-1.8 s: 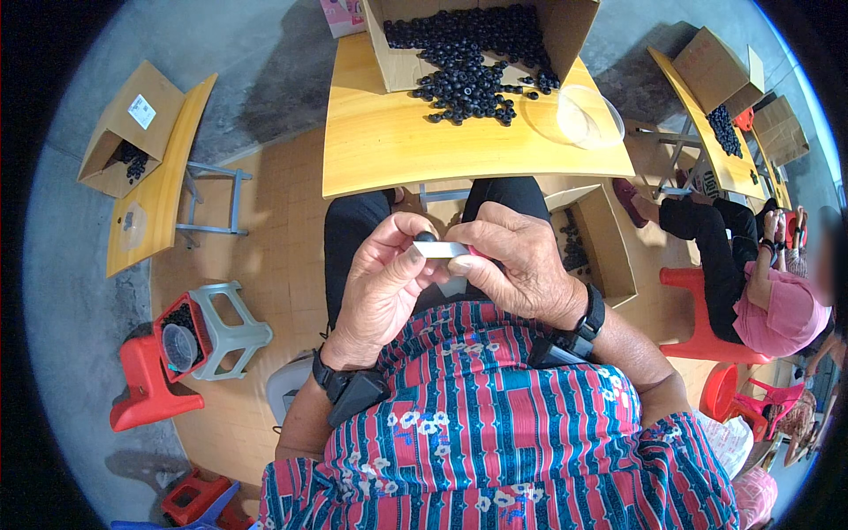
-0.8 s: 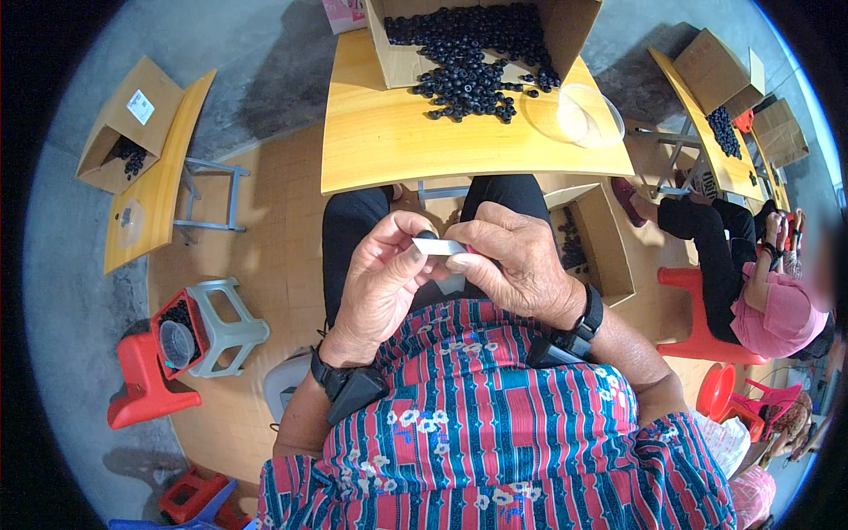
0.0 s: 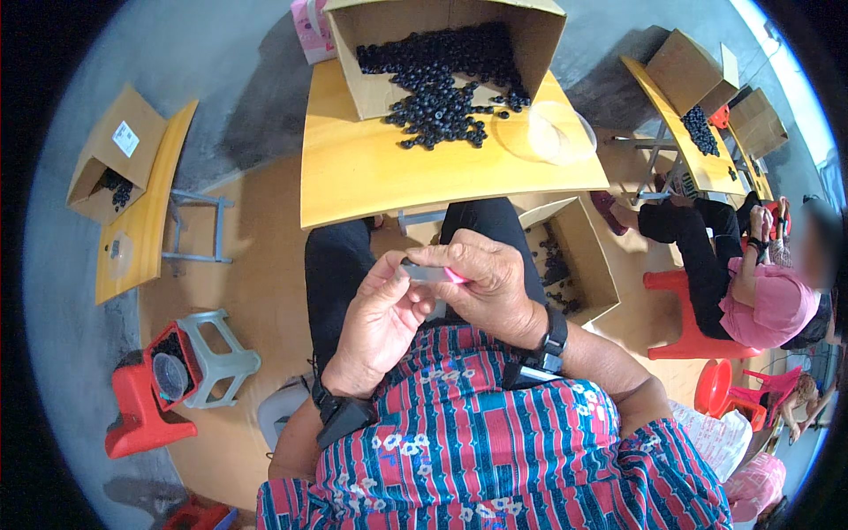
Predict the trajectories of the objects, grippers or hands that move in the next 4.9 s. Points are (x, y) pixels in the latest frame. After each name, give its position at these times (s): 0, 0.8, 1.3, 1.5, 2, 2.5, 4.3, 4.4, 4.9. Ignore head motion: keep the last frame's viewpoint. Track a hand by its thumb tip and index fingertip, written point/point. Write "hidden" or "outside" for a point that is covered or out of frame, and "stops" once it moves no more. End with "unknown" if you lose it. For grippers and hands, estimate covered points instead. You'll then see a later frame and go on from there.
small knife with pink handle: (444, 274) (466, 255) (447, 269) (444, 270) (441, 273) (445, 235) (477, 226) stops
small black plastic cap: (408, 264) (421, 258) (414, 260) (413, 260) (413, 263) (411, 258) (430, 192) (421, 184) hidden
left hand: (397, 273)/(410, 260) (411, 262)/(420, 255) (406, 271)/(413, 252) (405, 272)/(412, 254) (403, 274)/(411, 256) (407, 264)/(411, 252) (426, 197)/(431, 184) (419, 188)/(428, 178) (400, 160)/(398, 143)
right hand: (431, 278)/(414, 253) (443, 272)/(445, 255) (443, 282)/(443, 260) (440, 283)/(442, 261) (437, 286)/(440, 263) (446, 248)/(451, 241) (457, 232)/(459, 229) stops

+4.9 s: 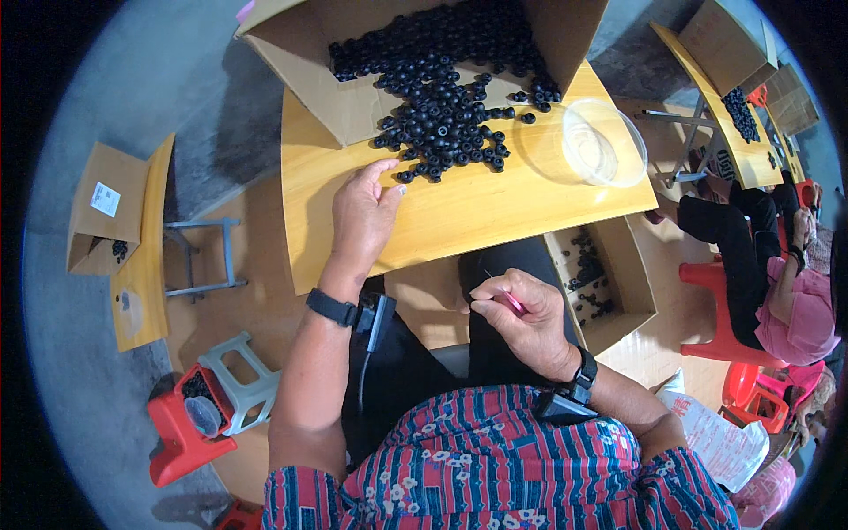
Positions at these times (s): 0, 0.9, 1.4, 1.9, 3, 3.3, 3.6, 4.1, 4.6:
small knife with pink handle: (502, 294) (473, 338) (470, 391) (463, 409) (452, 411) (453, 410) (451, 407) (468, 330) (471, 372)
small black plastic cap: (403, 176) (433, 353) (436, 402) (419, 424) (415, 427) (416, 427) (417, 426) (411, 420) (421, 418)
left hand: (400, 192)/(395, 170) (408, 341)/(441, 325) (411, 393)/(445, 370) (398, 415)/(427, 391) (401, 420)/(428, 393) (402, 421)/(428, 396) (401, 415)/(428, 398) (401, 412)/(423, 392) (404, 407)/(433, 383)
right hand: (479, 302)/(480, 301) (446, 364)/(433, 325) (440, 416)/(435, 380) (458, 428)/(459, 400) (451, 427)/(454, 397) (450, 427)/(453, 395) (449, 425)/(451, 391) (467, 352)/(466, 323) (433, 408)/(417, 370)

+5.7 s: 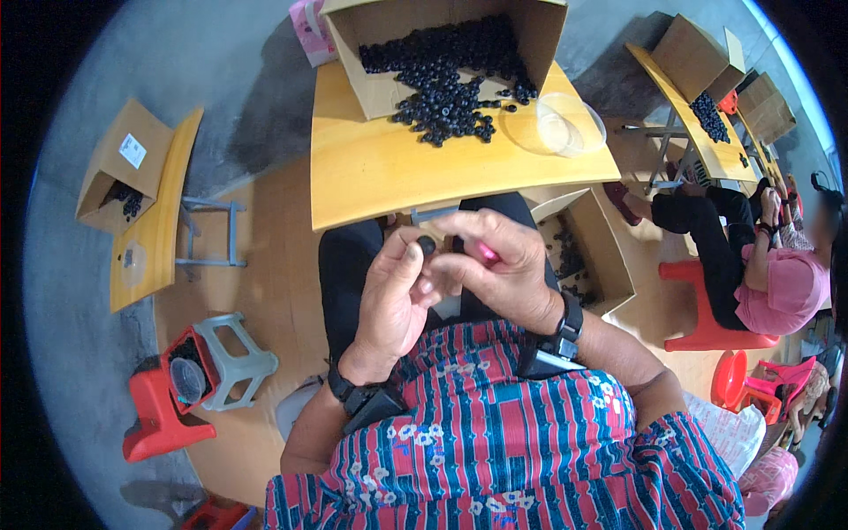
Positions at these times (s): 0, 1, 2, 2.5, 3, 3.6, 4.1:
small knife with pink handle: (477, 245) (500, 219) (466, 244) (455, 269) (446, 272) stops
small black plastic cap: (425, 136) (425, 142) (437, 254) (417, 259) stops
left hand: (407, 242)/(431, 238) (424, 152)/(418, 138) (416, 252)/(434, 246) (403, 263)/(418, 250) stops
right hand: (442, 270)/(436, 238) (482, 225)/(479, 215) (441, 272)/(434, 236) (453, 281)/(454, 264) (446, 286)/(443, 266) (444, 280)/(441, 260) (444, 281)/(441, 258)

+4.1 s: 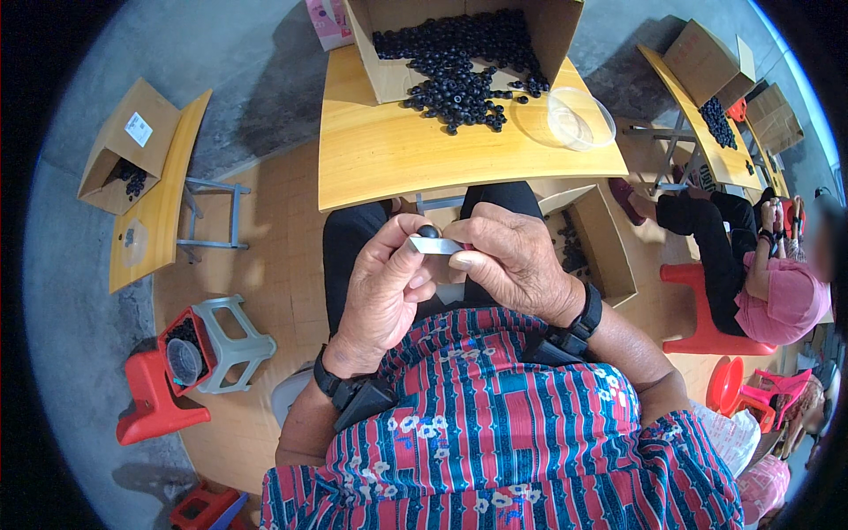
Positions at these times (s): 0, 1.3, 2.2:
small knife with pink handle: (454, 246) (452, 251) (454, 227)
small black plastic cap: (428, 235) (427, 245) (422, 253)
left hand: (410, 241)/(428, 230) (411, 250)/(426, 243) (409, 253)/(425, 249)
right hand: (455, 260)/(452, 238) (450, 266)/(450, 242) (458, 238)/(455, 224)

